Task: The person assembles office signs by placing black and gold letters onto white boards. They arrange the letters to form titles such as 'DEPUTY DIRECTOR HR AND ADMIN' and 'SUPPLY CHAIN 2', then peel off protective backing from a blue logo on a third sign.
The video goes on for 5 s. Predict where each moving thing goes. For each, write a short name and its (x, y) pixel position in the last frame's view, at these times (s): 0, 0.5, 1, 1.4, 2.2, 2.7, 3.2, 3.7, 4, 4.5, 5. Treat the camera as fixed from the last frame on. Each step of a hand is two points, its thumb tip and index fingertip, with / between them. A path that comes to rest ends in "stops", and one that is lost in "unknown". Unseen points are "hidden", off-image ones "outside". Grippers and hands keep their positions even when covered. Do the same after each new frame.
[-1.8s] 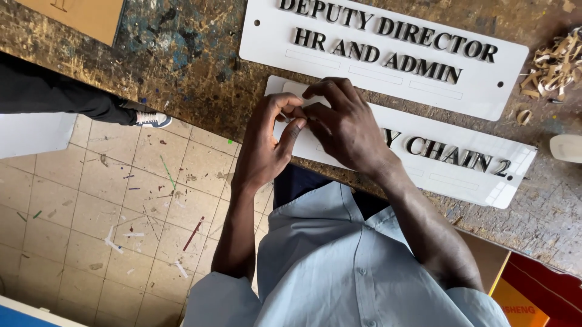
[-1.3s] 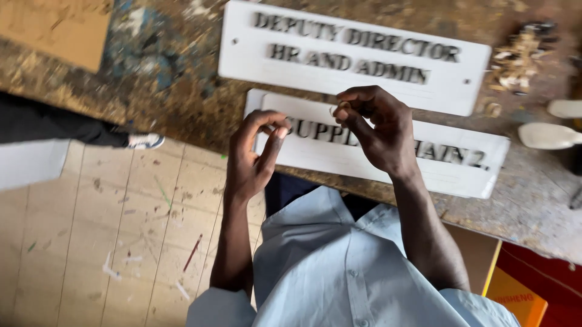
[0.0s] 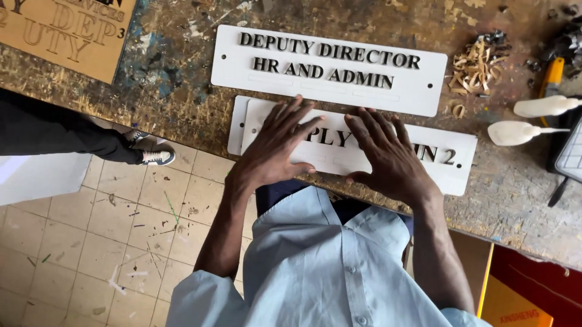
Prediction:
white SUPPLY CHAIN 2 sign: (358, 147) (355, 147) (351, 145) (356, 143) (374, 113) (393, 88) (350, 94) (323, 74) (329, 65) (350, 47) (289, 34)
left hand: (316, 175)/(321, 121) (304, 178)/(317, 117) (302, 174)/(317, 122) (307, 165)/(319, 114) (329, 124)/(335, 98) (319, 99)/(327, 75) (296, 113)/(299, 93) (296, 94)/(302, 88) (307, 89)/(309, 93) (344, 81)/(342, 77) (274, 65)/(271, 73)
right hand: (349, 185)/(349, 119) (347, 183)/(343, 119) (342, 194)/(339, 124) (347, 180)/(346, 113) (381, 170)/(429, 108) outside (553, 147)/(547, 144) (579, 77)/outside (493, 69)/(564, 31) (375, 109)/(394, 46) (424, 56)/(430, 35)

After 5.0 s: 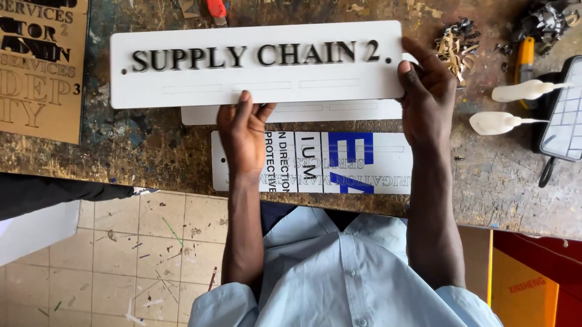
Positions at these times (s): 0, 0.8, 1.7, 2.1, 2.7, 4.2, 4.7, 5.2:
white SUPPLY CHAIN 2 sign: (258, 65) (290, 75) stops
white IRRIGATION MANAGEMENT sign board: (326, 163) (326, 163) (329, 163) (328, 163) (324, 160) (311, 163) stops
protective film with blue and black print: (326, 163) (326, 163) (328, 163) (328, 163) (323, 159) (310, 163) stops
left hand: (249, 100)/(247, 108) (268, 124)/(244, 96) (278, 148)/(277, 135) (312, 187)/(309, 155) (350, 156)/(350, 128) (400, 169)/(402, 157) stops
right hand: (402, 65)/(404, 40) (419, 77)/(422, 60) (343, 156)/(339, 146) (374, 153)/(372, 141) (427, 165)/(424, 160) (436, 125)/(432, 120) (437, 124)/(432, 130) (421, 140)/(430, 139)

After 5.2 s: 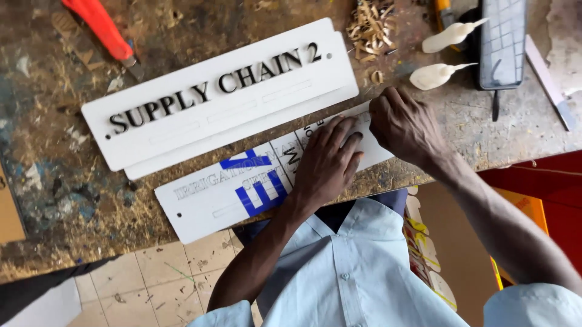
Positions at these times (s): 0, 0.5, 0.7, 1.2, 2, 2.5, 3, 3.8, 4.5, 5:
white IRRIGATION MANAGEMENT sign board: (276, 171) (276, 170) (278, 171) (281, 168) (289, 162) (282, 168) (282, 173) (291, 159) (299, 164) (299, 151)
protective film with blue and black print: (276, 171) (276, 170) (278, 171) (281, 168) (289, 162) (286, 168) (287, 173) (280, 168) (279, 132) (284, 122)
left hand: (362, 153)/(359, 137) (362, 152)/(358, 137) (360, 153)/(358, 136) (366, 135)/(372, 113) (372, 112)/(381, 112) (338, 147)/(336, 115) (330, 141)/(336, 143) (325, 175)/(296, 138) (301, 157)/(289, 124) (278, 143)/(292, 139)
right hand: (374, 115)/(382, 111) (384, 100)/(383, 104) (374, 91)/(381, 100) (387, 114)/(385, 111) (379, 115)/(383, 117) (344, 153)/(339, 151) (366, 136)/(361, 126) (287, 200)/(290, 199) (314, 127)/(325, 131) (308, 145)/(307, 122)

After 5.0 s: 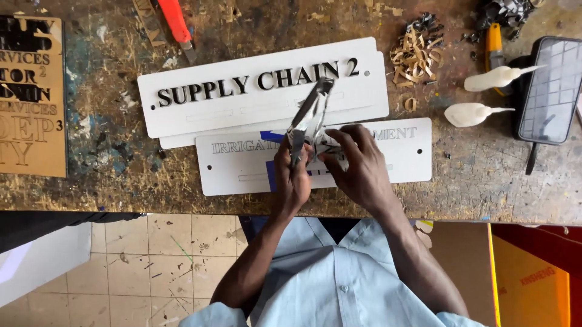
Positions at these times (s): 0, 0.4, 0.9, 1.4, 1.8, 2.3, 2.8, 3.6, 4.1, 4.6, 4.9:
protective film with blue and black print: (307, 127) (298, 123) (313, 136) (328, 137) (311, 137) (264, 132) (202, 149) (263, 159) (250, 133) (164, 162) (143, 188)
left hand: (297, 146)/(312, 145) (290, 144)/(306, 143) (308, 146)/(313, 149) (316, 172)/(317, 160) (307, 161)/(312, 161) (284, 144)/(291, 163) (228, 163)/(233, 182) (315, 210)/(284, 145) (264, 156)/(272, 162) (147, 173)/(174, 186) (117, 194)/(128, 198)
right hand: (325, 154)/(328, 132) (322, 163)/(316, 161) (333, 156)/(332, 155) (325, 160)/(318, 160) (316, 153)/(317, 144) (303, 149)/(295, 141) (302, 150)/(296, 147) (307, 151)/(301, 146) (282, 154)/(272, 147) (262, 162)/(246, 151) (264, 165)/(246, 155)

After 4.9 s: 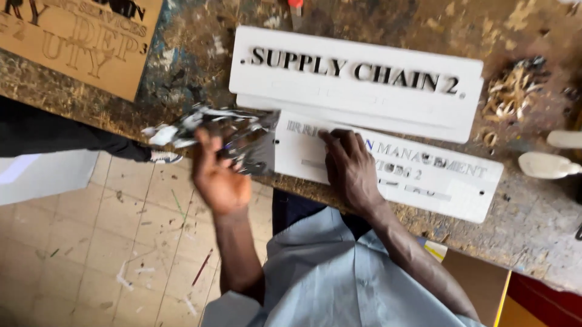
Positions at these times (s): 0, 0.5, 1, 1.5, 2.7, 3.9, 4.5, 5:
protective film with blue and black print: (218, 134) (302, 141) (365, 151) (388, 169) (545, 69) stops
tiny scrap of protective film: hidden hidden hidden hidden hidden (462, 156) (473, 158) (498, 158)
left hand: (204, 133)/(211, 140) (317, 133)/(328, 145) (355, 145)/(362, 129) (429, 150)/(420, 172) (419, 163)/(425, 153) (428, 154)/(428, 156) (432, 156)/(437, 160) (433, 170)/(461, 159)
right hand: (333, 149)/(320, 134) (340, 180)/(344, 146) (399, 175)/(401, 171) (406, 188)/(424, 162) (499, 168)/(505, 152) (443, 163)/(444, 164) (446, 170)/(439, 163) (471, 159)/(470, 158)

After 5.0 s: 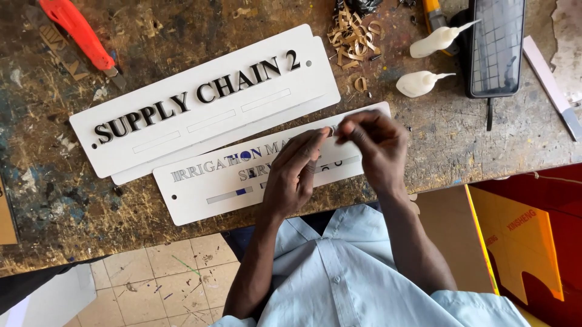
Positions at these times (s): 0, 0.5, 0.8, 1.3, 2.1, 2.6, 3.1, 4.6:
tiny scrap of protective film: (333, 131) (366, 60) (350, 72) stops
left hand: (316, 153)/(330, 132) (322, 151)/(328, 134) (325, 151)/(331, 138) (334, 153)/(335, 142) stops
right hand: (344, 124)/(343, 123) (383, 59)/(387, 53) (385, 95)/(380, 86) (381, 120)/(377, 115) (378, 119)/(374, 114) (376, 117)/(378, 117) (369, 114)/(370, 116) (372, 121)/(366, 118)

